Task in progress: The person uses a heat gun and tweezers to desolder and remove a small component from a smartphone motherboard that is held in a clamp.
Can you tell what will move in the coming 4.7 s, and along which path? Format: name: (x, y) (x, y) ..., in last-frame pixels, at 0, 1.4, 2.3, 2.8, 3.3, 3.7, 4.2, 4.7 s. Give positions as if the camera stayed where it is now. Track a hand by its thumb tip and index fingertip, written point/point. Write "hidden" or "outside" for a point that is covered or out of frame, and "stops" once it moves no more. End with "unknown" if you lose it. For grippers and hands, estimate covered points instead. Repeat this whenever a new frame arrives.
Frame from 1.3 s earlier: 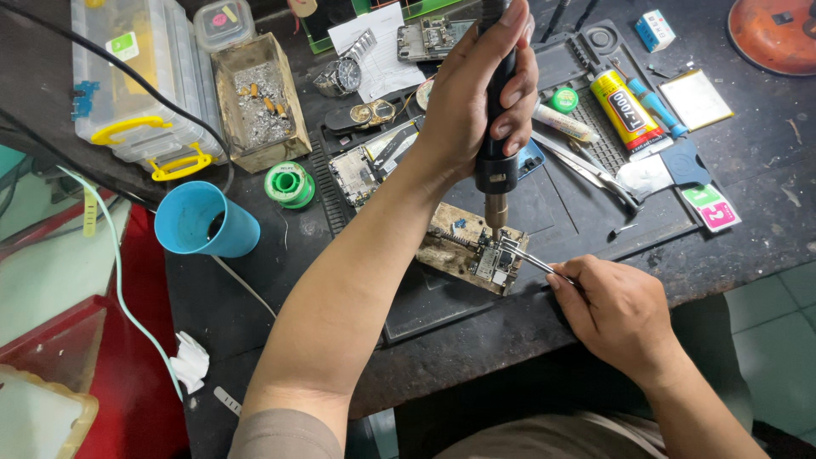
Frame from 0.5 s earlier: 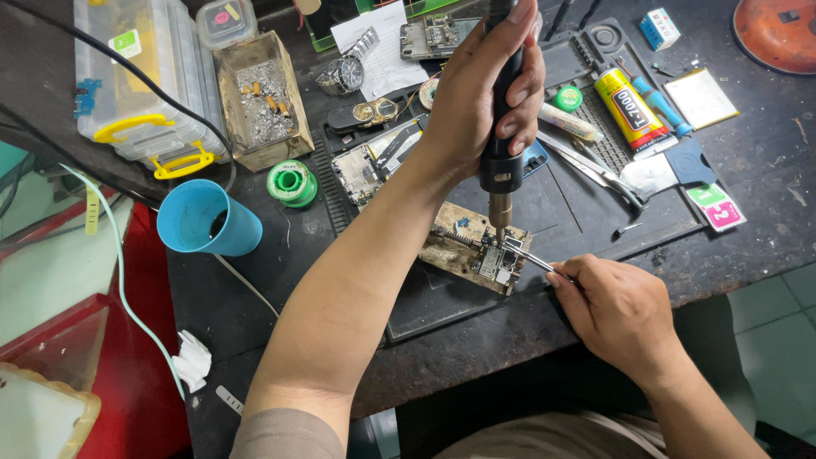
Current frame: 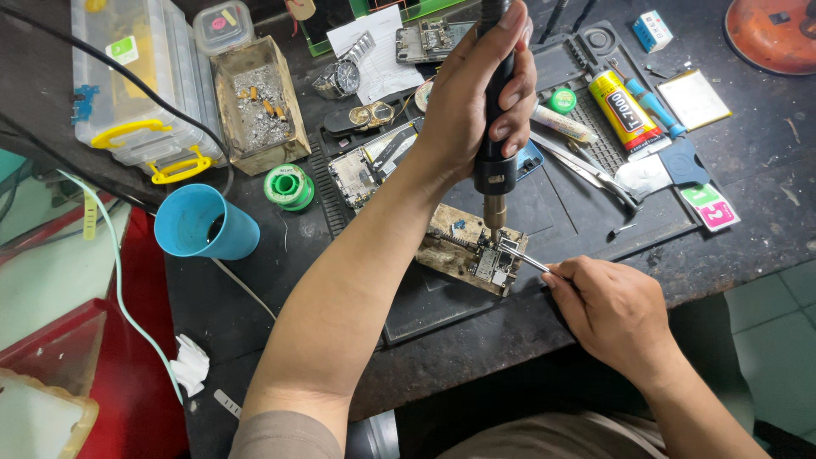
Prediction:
black heat gun with hose: (496, 136) (497, 134) (504, 115) (502, 109) (502, 120) stops
curved metal tweezers: (534, 263) (543, 264) (549, 257) (548, 251) (659, 229) (643, 233) (527, 272) (528, 268)
left hand: (520, 18)/(522, 61) (526, 16)/(528, 59) outside/(526, 73) outside/(533, 48) stops
right hand: (550, 284)/(560, 283) (559, 286)/(569, 286) (564, 286)/(571, 294) (568, 281)/(573, 281) (676, 247)/(670, 260) (661, 248)/(658, 259) (542, 294)/(550, 302) (541, 292)/(548, 298)

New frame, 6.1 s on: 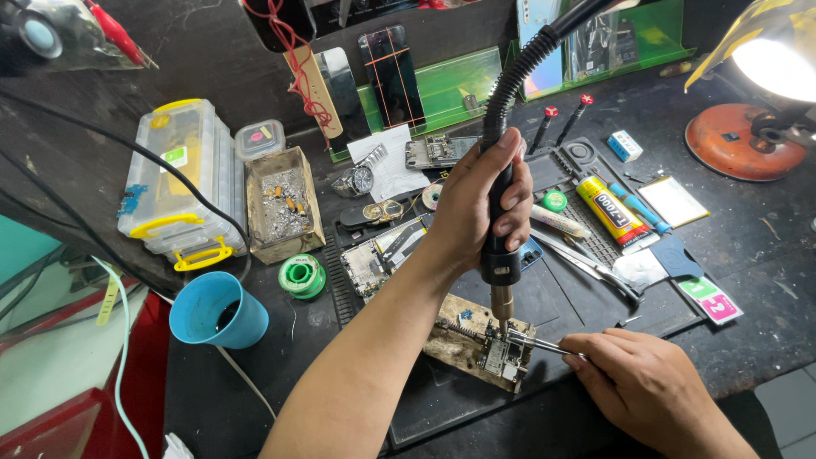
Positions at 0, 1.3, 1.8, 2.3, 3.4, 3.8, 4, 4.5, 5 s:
curved metal tweezers: (548, 346) (562, 362) (562, 371) (562, 371) (559, 370) (559, 370) (558, 367) (545, 353) (544, 353)
right hand: (574, 365)/(564, 355) (578, 389)/(585, 388) (583, 396)/(588, 399) (583, 395)/(588, 399) (579, 395)/(584, 397) (579, 395)/(584, 397) (576, 391)/(580, 390) (570, 382)/(570, 376) (567, 383)/(569, 377)

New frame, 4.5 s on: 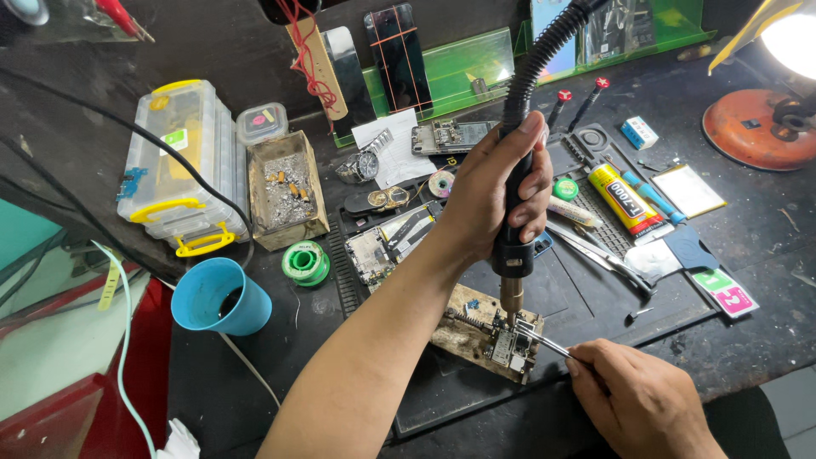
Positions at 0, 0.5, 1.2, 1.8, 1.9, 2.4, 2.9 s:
curved metal tweezers: (552, 344) (551, 344) (551, 344) (550, 344) (551, 344) (554, 345) (585, 329)
right hand: (578, 374)/(578, 368) (575, 374)/(576, 369) (577, 375)/(575, 368) (578, 375)/(573, 367) (577, 375)/(574, 366) (580, 375)/(578, 366) (598, 351)/(598, 332)

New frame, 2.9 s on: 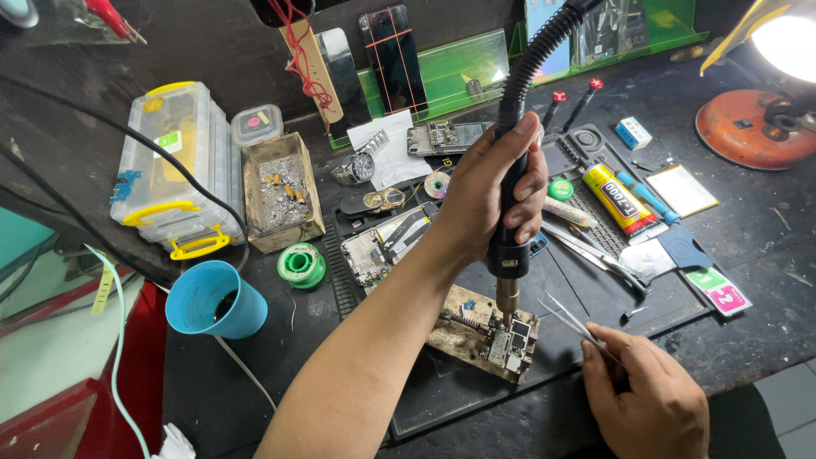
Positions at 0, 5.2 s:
right hand: (593, 351)/(592, 332) outside

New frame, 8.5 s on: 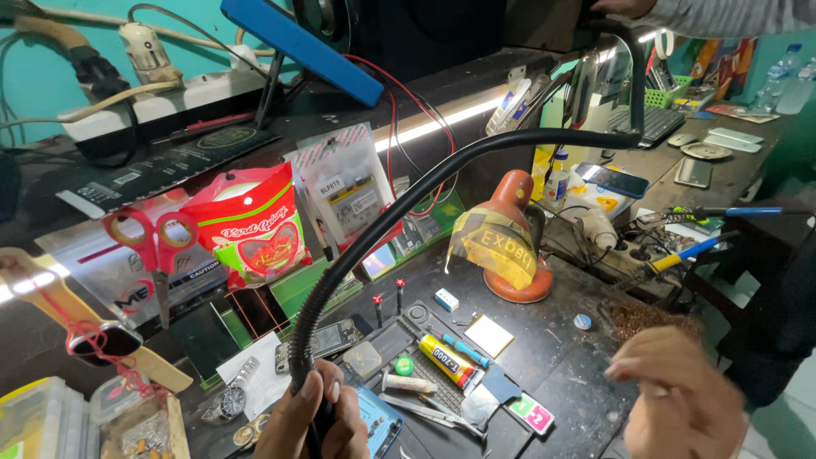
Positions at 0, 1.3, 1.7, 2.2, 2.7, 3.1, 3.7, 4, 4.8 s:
black heat gun with hose: (319, 427) outside outside (320, 455) (327, 444) stops
curved metal tweezers: hidden outside outside outside outside outside outside outside (440, 457)
left hand: (317, 382)/(332, 405) (306, 378)/(330, 403) (320, 389)/(326, 408) (337, 392)/(343, 402) (337, 381)/(342, 399) (315, 370)/(330, 388) stops
right hand: (643, 386)/(621, 372) outside outside outside outside outside outside outside (442, 437)/(443, 420)

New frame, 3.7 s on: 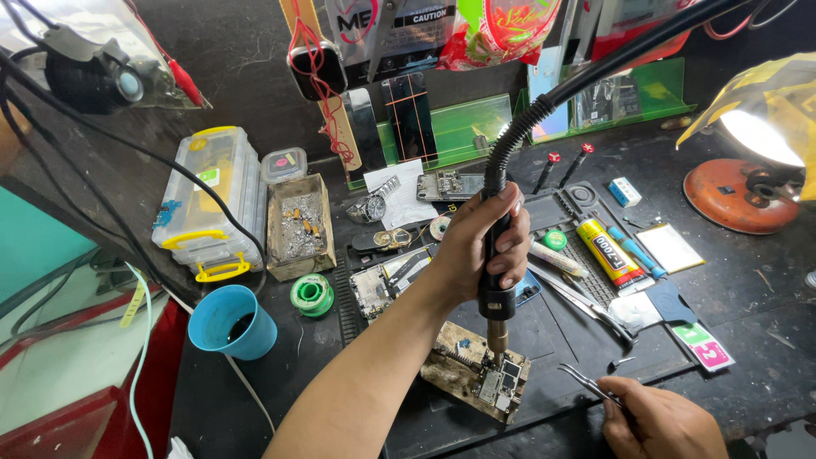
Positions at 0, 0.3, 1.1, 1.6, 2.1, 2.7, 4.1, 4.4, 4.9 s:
curved metal tweezers: (592, 385) (591, 393) (570, 338) (595, 348) (581, 393) (572, 392) (545, 397) stops
right hand: (612, 411)/(604, 388) (610, 417)/(607, 399) (582, 321)/(587, 307) (595, 365)/(600, 356) (602, 411)/(585, 393) (588, 418)/(582, 395) (561, 427)/(564, 416) (559, 425)/(556, 405) (558, 423)/(562, 411)

